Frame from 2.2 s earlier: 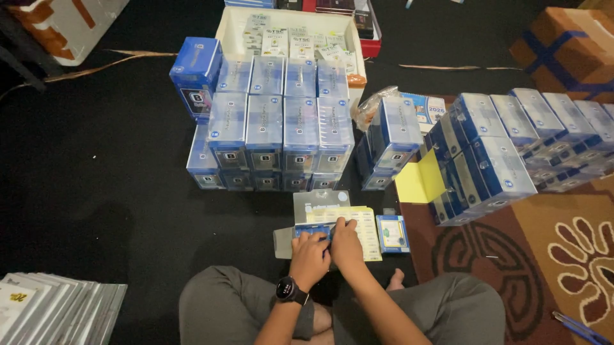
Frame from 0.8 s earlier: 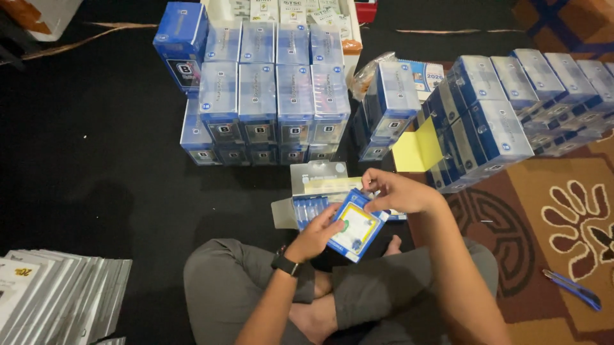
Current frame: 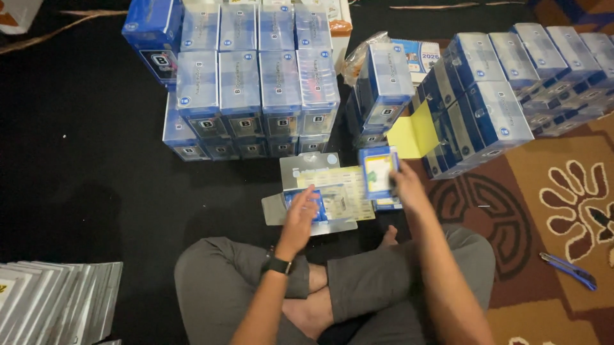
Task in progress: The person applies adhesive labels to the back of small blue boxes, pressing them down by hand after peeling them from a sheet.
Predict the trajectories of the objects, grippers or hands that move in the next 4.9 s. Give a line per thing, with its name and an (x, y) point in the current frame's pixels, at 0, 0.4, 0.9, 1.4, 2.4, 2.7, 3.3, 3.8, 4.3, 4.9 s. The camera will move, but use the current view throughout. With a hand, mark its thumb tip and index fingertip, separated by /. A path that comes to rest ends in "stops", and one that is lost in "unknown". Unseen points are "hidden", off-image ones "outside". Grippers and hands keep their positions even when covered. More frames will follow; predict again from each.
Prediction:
bunch of small blue boxes: (379, 172) (384, 186) (389, 188) (386, 181) (384, 181) (383, 186) stops
bunch of small blue boxes: hidden hidden hidden hidden hidden hidden (316, 201) (318, 201) (318, 202) (327, 192)
left hand: (312, 205)/(312, 188) (296, 197)/(301, 188) (295, 196)/(300, 187) (290, 194)/(294, 185) (291, 196)/(292, 186) (290, 196)/(292, 186) (308, 211)/(308, 202) (310, 218)/(312, 206) (312, 219)/(313, 202) (306, 210)/(308, 203)
right hand: (385, 169)/(389, 156) (391, 187)/(391, 178) (397, 186)/(402, 182) (370, 194)/(402, 166) (374, 197)/(402, 167) (374, 174)/(394, 151) (312, 211)/(321, 196) (312, 216)/(321, 196) (320, 218)/(323, 197) (337, 201)/(341, 171)

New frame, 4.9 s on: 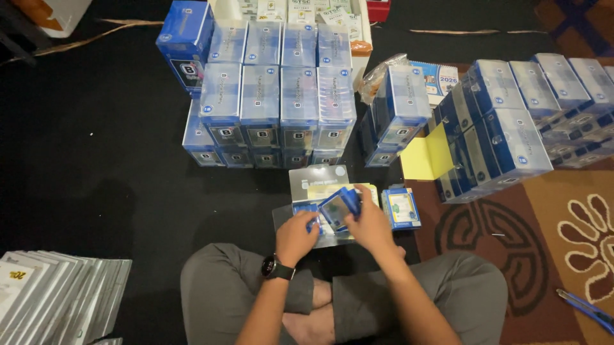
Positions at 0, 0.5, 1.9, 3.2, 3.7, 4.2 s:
bunch of small blue boxes: (340, 208) (349, 234) (413, 183) (399, 200) (402, 201) (408, 204)
left hand: (317, 224)/(320, 217) (310, 216)/(330, 212) (313, 214)/(315, 194) (304, 208)/(309, 196) (304, 208)/(309, 197) (294, 208)/(295, 201)
right hand: (350, 218)/(355, 188) (367, 231)/(349, 199) (423, 185)/(421, 165) (388, 200)/(416, 186) (385, 212)/(420, 183) (355, 210)/(355, 198)

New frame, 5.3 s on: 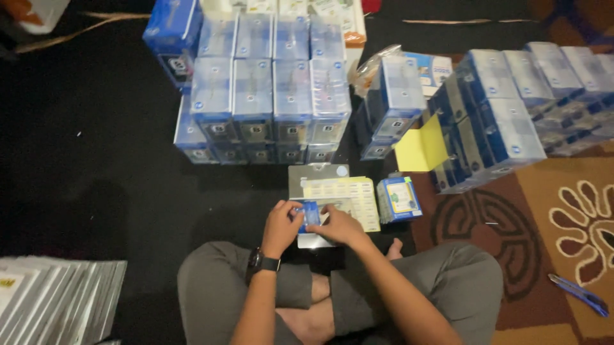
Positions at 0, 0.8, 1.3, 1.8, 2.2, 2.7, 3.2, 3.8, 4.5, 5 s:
bunch of small blue boxes: (311, 216) (316, 211) (318, 211) (320, 209) (325, 208) (363, 200) (363, 216) (419, 209) (408, 203) (406, 201)
left hand: (300, 214)/(300, 208) (307, 221)/(306, 212) (304, 220)/(307, 210) (306, 220)/(308, 208) (305, 219)/(309, 207) (312, 206)/(306, 192) (356, 222)/(344, 200) (416, 230)/(399, 203) (406, 222)/(390, 205) (406, 215)/(382, 197)
right hand: (304, 229)/(322, 217) (306, 225)/(317, 215) (317, 224)/(317, 210) (317, 221)/(325, 209) (330, 218)/(332, 205) (377, 204)/(370, 191) (380, 197)/(377, 183) (418, 198)/(417, 187) (411, 190)/(414, 185) (402, 194)/(405, 189)

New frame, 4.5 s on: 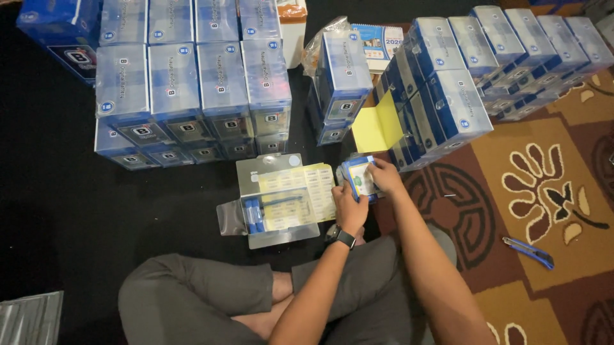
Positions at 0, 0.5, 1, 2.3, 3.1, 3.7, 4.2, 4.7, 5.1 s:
clear plastic carton: (275, 205) (275, 205) (275, 205) (277, 194) (276, 195) (258, 208) (252, 207) stops
bunch of small blue boxes: (364, 178) (360, 177) (358, 179) (341, 189) stops
bunch of small blue boxes: (254, 215) (254, 215) (254, 215) (256, 209) (258, 211) (321, 237) (296, 249) (309, 214) (361, 192)
left hand: (362, 197)/(346, 182) (361, 191)/(338, 176) (362, 196)/(336, 178) (238, 221)/(217, 203) (233, 224)/(212, 203) (217, 226)/(193, 209) (281, 236)/(283, 218) (306, 226)/(286, 204) (359, 204)/(336, 181)
right hand: (366, 164)/(369, 160) (356, 170)/(360, 165) (365, 161)/(382, 151) (257, 216)/(275, 198) (261, 224)/(274, 204) (341, 229)/(329, 211) (310, 222)/(305, 204) (320, 217)/(327, 188) (368, 194)/(366, 167)

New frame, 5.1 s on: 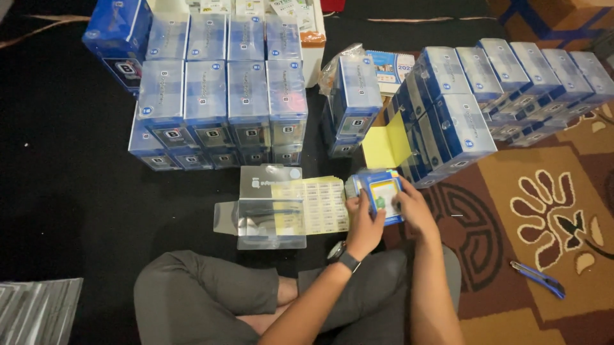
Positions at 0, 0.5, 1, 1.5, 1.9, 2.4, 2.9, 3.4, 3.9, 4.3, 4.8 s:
clear plastic carton: (271, 211) (271, 211) (271, 211) (271, 211) (271, 211) (293, 216) (291, 214) (291, 215) (297, 218) (297, 217) (278, 208)
left hand: (382, 211)/(359, 188) (378, 199)/(363, 184) (384, 190)/(359, 182) (384, 188)/(360, 182) (375, 192)/(352, 182) (255, 228)/(250, 213) (254, 234)/(227, 220) (266, 235)/(230, 227) (269, 239)/(239, 223) (268, 240)/(244, 223) (242, 232)/(218, 216)
right hand: (392, 201)/(390, 176) (384, 185)/(391, 176) (381, 184)/(391, 178) (374, 181)/(387, 175) (392, 178)/(405, 168) (328, 218)/(343, 198) (319, 228)/(338, 211) (311, 242)/(346, 205) (318, 236)/(341, 206) (319, 229)/(335, 205) (322, 242)/(337, 194)

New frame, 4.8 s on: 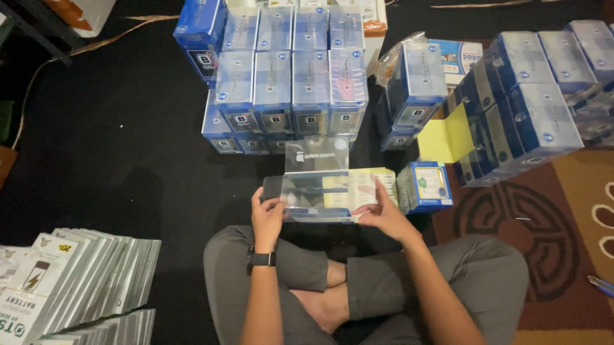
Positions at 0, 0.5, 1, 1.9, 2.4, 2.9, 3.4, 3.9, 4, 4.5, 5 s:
clear plastic carton: (318, 190) (323, 194) (395, 164) (482, 172) (471, 173) stops
bunch of small blue boxes: (430, 184) (430, 184) (430, 184) (430, 184) (430, 184) (430, 184) (429, 186) (425, 188) (427, 189) (418, 191) (332, 195)
left hand: (283, 206)/(263, 191) (286, 206)/(267, 183) (274, 201)/(264, 178) (336, 220)/(337, 218) (344, 229)/(345, 233) (344, 227)/(345, 231) (352, 230)/(352, 236) (355, 231)/(353, 239) (354, 231)/(354, 237) (377, 215)/(383, 214) (333, 198)/(332, 196)
right hand: (359, 222)/(376, 178) (348, 234)/(365, 182) (396, 218)/(438, 184) (457, 192)/(511, 187) (459, 207)/(486, 202) (472, 219)/(527, 211) (416, 208)/(443, 191) (411, 206)/(442, 189) (414, 207)/(445, 188) (409, 208)/(420, 186) (345, 223)/(356, 193)

